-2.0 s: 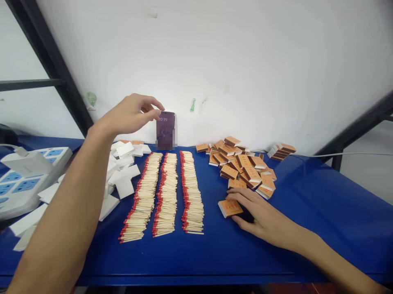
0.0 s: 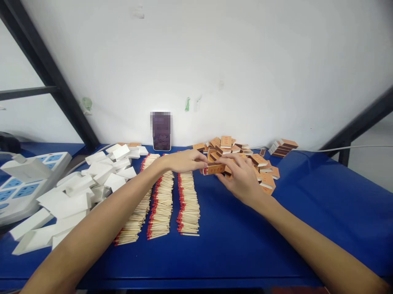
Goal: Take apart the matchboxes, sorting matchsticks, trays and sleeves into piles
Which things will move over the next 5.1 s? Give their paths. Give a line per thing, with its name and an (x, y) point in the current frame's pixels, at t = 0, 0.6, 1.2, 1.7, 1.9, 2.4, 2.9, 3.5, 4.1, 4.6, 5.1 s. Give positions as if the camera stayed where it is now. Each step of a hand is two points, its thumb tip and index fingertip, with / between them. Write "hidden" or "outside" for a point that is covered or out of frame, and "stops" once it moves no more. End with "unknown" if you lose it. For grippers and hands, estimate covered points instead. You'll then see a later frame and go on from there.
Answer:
orange matchbox sleeve: (214, 169) (212, 175) (210, 175) (211, 176) (210, 175) (215, 174) (241, 151) (249, 151) hidden hidden hidden
white matchbox tray: (203, 171) (202, 173) (201, 175) (201, 175) (201, 175) (204, 176) (206, 177) (205, 175) (206, 174) (206, 160) (119, 150)
stack of orange matchboxes: (283, 148) (283, 148) (283, 148) (283, 148) (283, 148) (283, 148) (283, 148) (283, 148) (284, 146) (279, 146) (309, 181)
left hand: (209, 167)/(208, 173) (202, 176)/(210, 165) (201, 180)/(206, 171) (201, 181)/(206, 172) (202, 182)/(205, 172) (197, 178)/(201, 174) (197, 179)/(201, 176) (197, 179)/(202, 175) (199, 177)/(204, 171) (199, 164)/(204, 157) (112, 156)/(117, 146)
right hand: (218, 170)/(215, 163) (211, 178)/(207, 173) (212, 180)/(206, 173) (212, 180)/(209, 173) (212, 180)/(207, 174) (217, 177)/(212, 173) (240, 154)/(239, 149) (248, 151)/(249, 152) (281, 146)/(288, 140) (269, 148)/(278, 143) (302, 184)/(307, 171)

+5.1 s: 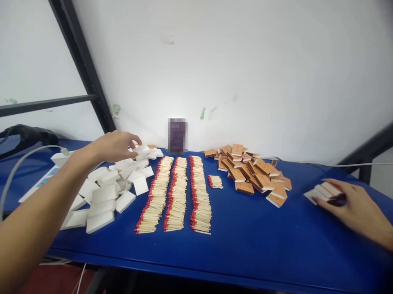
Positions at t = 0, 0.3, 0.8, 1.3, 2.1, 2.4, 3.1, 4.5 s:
stack of orange matchboxes: (324, 193) (311, 217) (307, 208) (312, 209) stops
orange matchbox sleeve: hidden hidden hidden (290, 193) (226, 176) (230, 177) (226, 183) (255, 157)
white matchbox tray: hidden hidden hidden (279, 188) (216, 178) (222, 177) (215, 182) (222, 180)
left hand: (136, 154)/(140, 145) (128, 167)/(134, 158) (142, 145)/(133, 149) (209, 155)/(205, 156) (224, 173)/(224, 173) (224, 180)/(222, 177) (217, 189)/(215, 179) (217, 186)/(217, 177)
right hand: (316, 196)/(322, 183) (301, 220)/(306, 200) (315, 212)/(304, 191) (282, 199)/(281, 178) (229, 178)/(221, 170) (230, 178)/(225, 175) (226, 189)/(222, 186) (264, 157)/(260, 156)

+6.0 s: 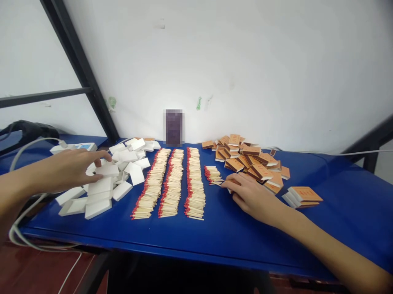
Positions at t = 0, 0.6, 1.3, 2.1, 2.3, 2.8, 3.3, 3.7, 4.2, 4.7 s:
orange matchbox sleeve: hidden hidden hidden (234, 171) (234, 172) (230, 175) (229, 178) (223, 183) (222, 182) (236, 176)
white matchbox tray: hidden hidden hidden (226, 168) (225, 170) (219, 173) (218, 176) (213, 180) (213, 181) (218, 181)
left hand: (103, 172)/(110, 162) (147, 153)/(149, 144) (218, 181)/(217, 163) (218, 182)/(220, 164) (221, 170)/(220, 169) (229, 165)/(221, 176) (218, 181)/(219, 175) (211, 185)/(214, 178) stops
right hand: (234, 190)/(223, 190) (222, 182)/(226, 182) (222, 182)/(226, 183) (233, 175)/(226, 159) (233, 175)/(224, 163) (231, 177)/(222, 166) (227, 183)/(228, 169) (224, 189)/(220, 179) (225, 187)/(221, 181) (240, 181)/(231, 175)

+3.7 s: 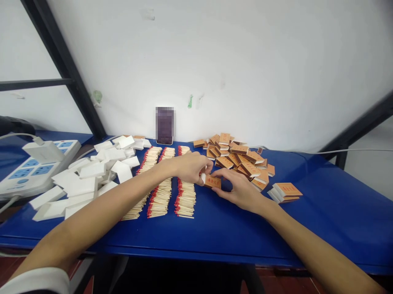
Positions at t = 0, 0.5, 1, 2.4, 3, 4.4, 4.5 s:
orange matchbox sleeve: (213, 181) (213, 180) (226, 174) (224, 176) (244, 147) hidden hidden
white matchbox tray: (203, 178) (204, 179) (209, 179) (210, 174) (129, 146) (127, 142) (127, 142)
orange matchbox sleeve: (289, 189) (289, 189) (289, 189) (289, 189) (289, 189) (220, 178) (221, 177)
left hand: (202, 183)/(205, 176) (202, 183)/(208, 177) (202, 184)/(206, 176) (204, 181)/(204, 172) (123, 150)/(124, 142) (213, 168)/(207, 174) (218, 168)/(210, 176)
right hand: (214, 187)/(211, 178) (215, 185)/(211, 179) (230, 179)/(222, 173) (226, 185)/(220, 176) (242, 148)/(253, 150) (220, 181)/(212, 170) (220, 180)/(213, 169)

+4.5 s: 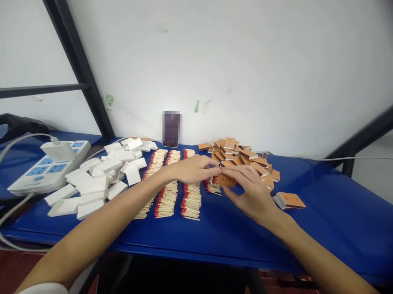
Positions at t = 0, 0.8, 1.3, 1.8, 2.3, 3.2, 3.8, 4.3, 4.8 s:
orange matchbox sleeve: (228, 180) (225, 186) (226, 191) (264, 155) (262, 161) stops
white matchbox tray: (217, 179) (213, 185) (213, 191) (216, 190) (217, 189) (217, 184) (114, 160) (95, 174) (100, 174)
left hand: (224, 171)/(216, 179) (212, 189)/(215, 183) (211, 195)/(214, 186) (209, 195)/(212, 188) (210, 192)/(213, 186) (214, 189)/(215, 180) (120, 164)/(115, 156) (89, 182)/(89, 175) (96, 180)/(98, 169)
right hand: (226, 182)/(220, 172) (224, 192)/(219, 179) (228, 196)/(220, 186) (258, 159)/(263, 152) (257, 164)/(266, 161) (223, 199)/(238, 204) (221, 197)/(231, 202) (293, 210)/(287, 192) (288, 207)/(282, 191)

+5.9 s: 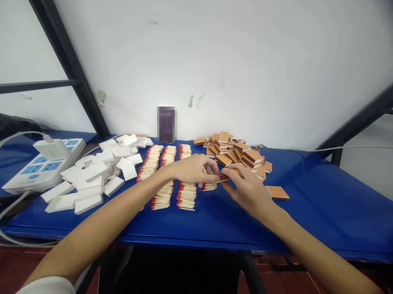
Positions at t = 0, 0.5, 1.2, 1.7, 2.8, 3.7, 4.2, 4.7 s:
orange matchbox sleeve: (226, 177) (220, 189) (245, 185) (242, 184) (242, 184) (242, 184) (242, 184) hidden
white matchbox tray: (216, 178) (209, 188) (213, 187) (207, 171) hidden (106, 207) stops
orange matchbox sleeve: (278, 193) (278, 193) (278, 194) (277, 194) (236, 200) (224, 191) (232, 199) (250, 185)
white matchbox tray: hidden hidden hidden (265, 192) (225, 196) (210, 185) (215, 197) (217, 194)
left hand: (219, 182)/(217, 181) (206, 192)/(212, 185) (208, 193)/(216, 180) (204, 178)/(207, 166) (144, 206)/(151, 203) (216, 191)/(216, 190) (210, 203)/(214, 192) (211, 200)/(214, 190)
right hand: (226, 179)/(219, 174) (226, 193)/(218, 183) (258, 186)/(258, 183) (276, 199)/(266, 189) (242, 201)/(233, 190) (224, 195)/(215, 186) (235, 203)/(227, 193) (251, 187)/(250, 180)

